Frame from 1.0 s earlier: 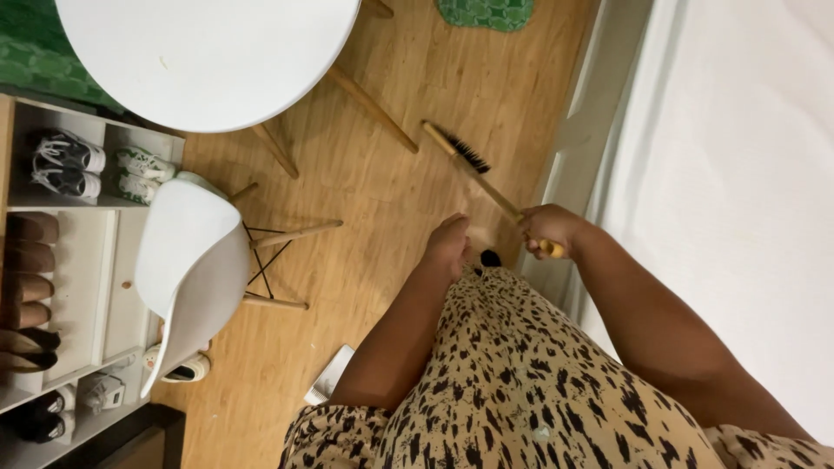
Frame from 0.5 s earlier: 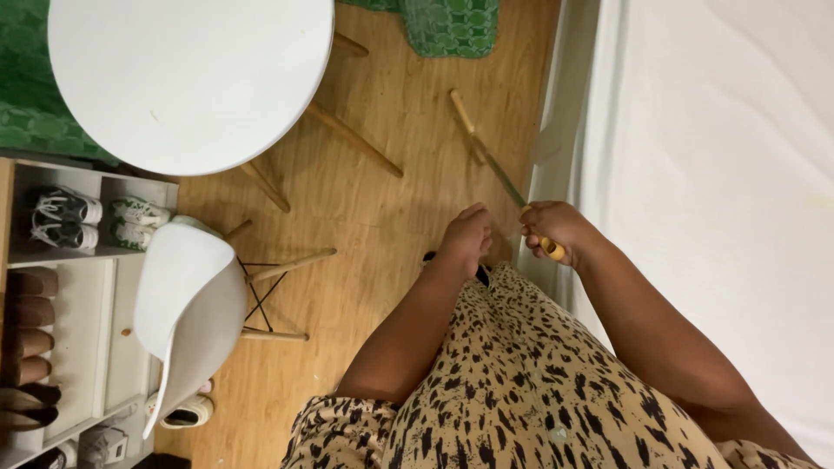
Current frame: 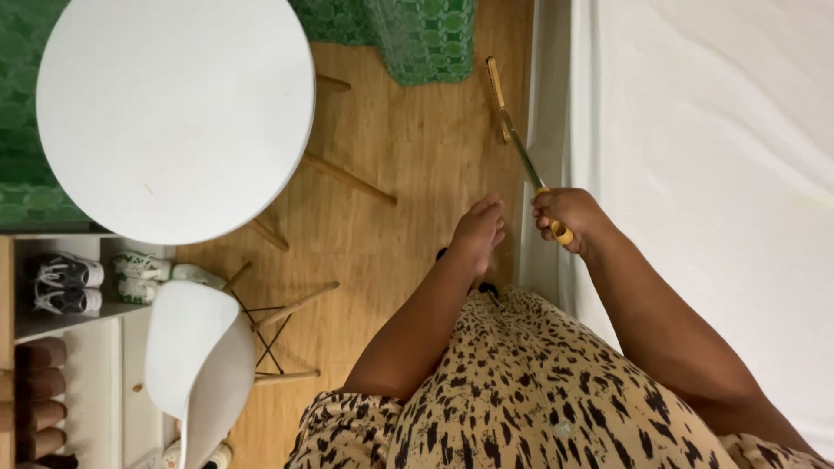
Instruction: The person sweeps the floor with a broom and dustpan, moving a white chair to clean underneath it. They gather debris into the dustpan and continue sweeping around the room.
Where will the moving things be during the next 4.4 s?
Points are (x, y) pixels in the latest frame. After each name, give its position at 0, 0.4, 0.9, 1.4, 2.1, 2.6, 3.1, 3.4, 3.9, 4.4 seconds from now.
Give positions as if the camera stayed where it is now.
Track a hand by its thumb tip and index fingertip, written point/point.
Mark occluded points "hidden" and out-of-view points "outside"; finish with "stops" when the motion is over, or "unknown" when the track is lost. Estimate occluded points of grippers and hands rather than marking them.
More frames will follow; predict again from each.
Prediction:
broom with yellow grip and black bristles: (524, 158) (515, 101) (528, 51) outside outside (518, 41) (511, 69) (508, 102) (494, 158) (453, 174)
left hand: (499, 207)/(500, 201) (493, 161)/(489, 161) (496, 117)/(492, 118) (511, 76)/(504, 82) (507, 61)/(499, 74) (503, 65)/(497, 78) (478, 110)/(477, 120) (452, 167)/(454, 171) (463, 196)/(463, 198) (460, 217)/(462, 218)
right hand: (535, 201)/(534, 207) (526, 158)/(522, 157) (535, 114)/(547, 98) (541, 55)/(536, 51) (528, 29)/(520, 27) (542, 108)/(537, 97) (522, 131)/(523, 127) (515, 163)/(521, 168) (517, 226)/(516, 221) (496, 190)/(495, 186)

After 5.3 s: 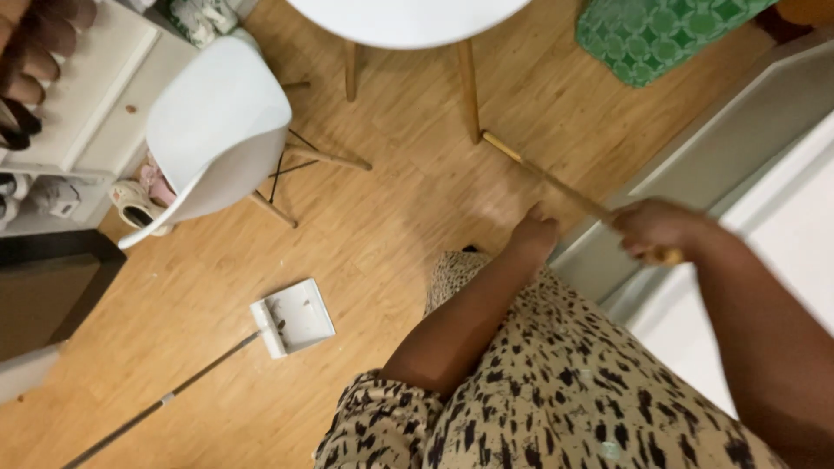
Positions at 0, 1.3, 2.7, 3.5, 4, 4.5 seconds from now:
broom with yellow grip and black bristles: (573, 195) (444, 152) (591, 137) (725, 15) outside outside
left hand: (552, 221)/(543, 212) (471, 175)/(462, 165) (533, 113)/(524, 113) outside/(604, 13) outside outside
right hand: (616, 234)/(609, 222) (490, 191)/(482, 188) (686, 147)/(669, 146) outside outside (633, 26)/(634, 37)

